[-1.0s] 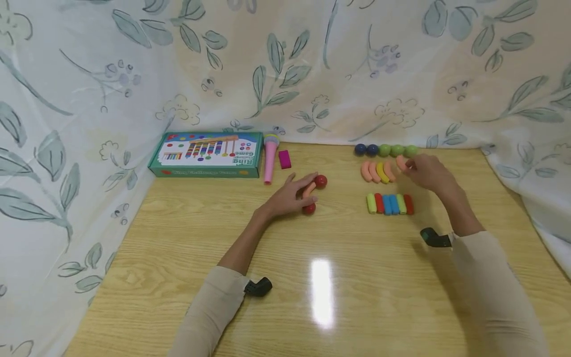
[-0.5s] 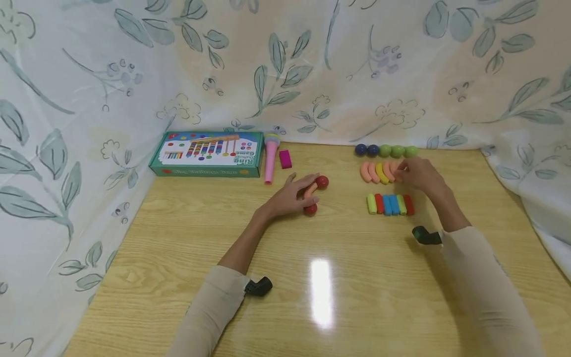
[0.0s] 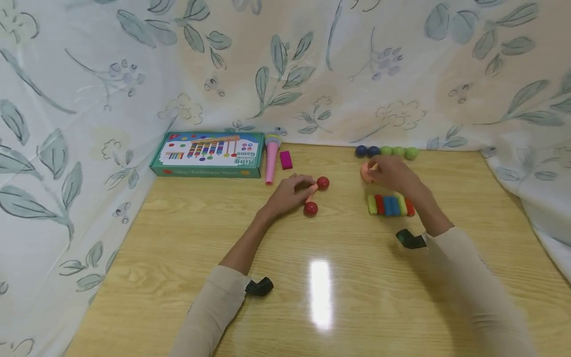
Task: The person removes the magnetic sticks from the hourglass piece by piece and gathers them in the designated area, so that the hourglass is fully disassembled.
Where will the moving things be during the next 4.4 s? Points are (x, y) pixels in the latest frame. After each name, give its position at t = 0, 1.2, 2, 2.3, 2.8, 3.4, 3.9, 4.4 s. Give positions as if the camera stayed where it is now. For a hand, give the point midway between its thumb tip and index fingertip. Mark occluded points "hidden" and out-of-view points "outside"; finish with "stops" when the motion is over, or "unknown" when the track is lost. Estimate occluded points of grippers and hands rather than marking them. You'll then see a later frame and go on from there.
pink curved magnetic stick: (311, 190) (310, 191) (312, 191) (311, 190) (310, 192) (315, 195) (379, 154) (403, 172)
red magnetic ball: (323, 183) (327, 179) (348, 144) (348, 148) (346, 155) stops
red magnetic ball: (310, 209) (310, 209) (310, 209) (310, 209) (310, 209) (307, 203) (320, 171) (336, 160)
left hand: (318, 186) (317, 190) (318, 188) (318, 188) (314, 181) (312, 207) (326, 172) (344, 158)
right hand: (370, 172) (328, 179) (349, 145) (350, 150) (347, 149) (321, 195) (383, 157) (410, 175)

